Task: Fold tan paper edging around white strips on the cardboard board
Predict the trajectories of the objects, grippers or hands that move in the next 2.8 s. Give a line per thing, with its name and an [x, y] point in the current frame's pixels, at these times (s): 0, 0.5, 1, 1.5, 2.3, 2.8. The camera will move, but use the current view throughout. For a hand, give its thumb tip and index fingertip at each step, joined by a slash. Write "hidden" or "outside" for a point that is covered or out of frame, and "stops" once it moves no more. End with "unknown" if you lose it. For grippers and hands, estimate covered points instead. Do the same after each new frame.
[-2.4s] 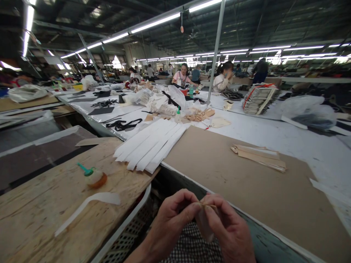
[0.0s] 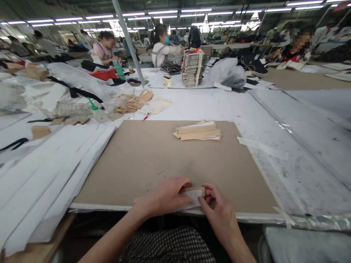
white strip with tan paper edging: [175, 202] [167, 202] [168, 203] stops
left hand: [186, 196]/[190, 191] [193, 192]/[198, 189] [201, 191]/[200, 191] [201, 195]/[203, 192] [191, 194]/[192, 196] [186, 201]/[190, 198]
right hand: [201, 197]/[202, 188] [210, 204]/[205, 193] [213, 210]/[204, 194] [212, 208]/[205, 193] [210, 205]/[202, 188] [208, 206]/[198, 192]

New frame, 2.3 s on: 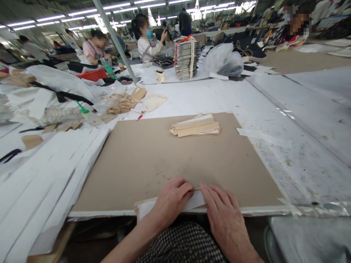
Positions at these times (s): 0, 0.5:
left hand: [191, 192]/[193, 195] [186, 201]/[190, 196]

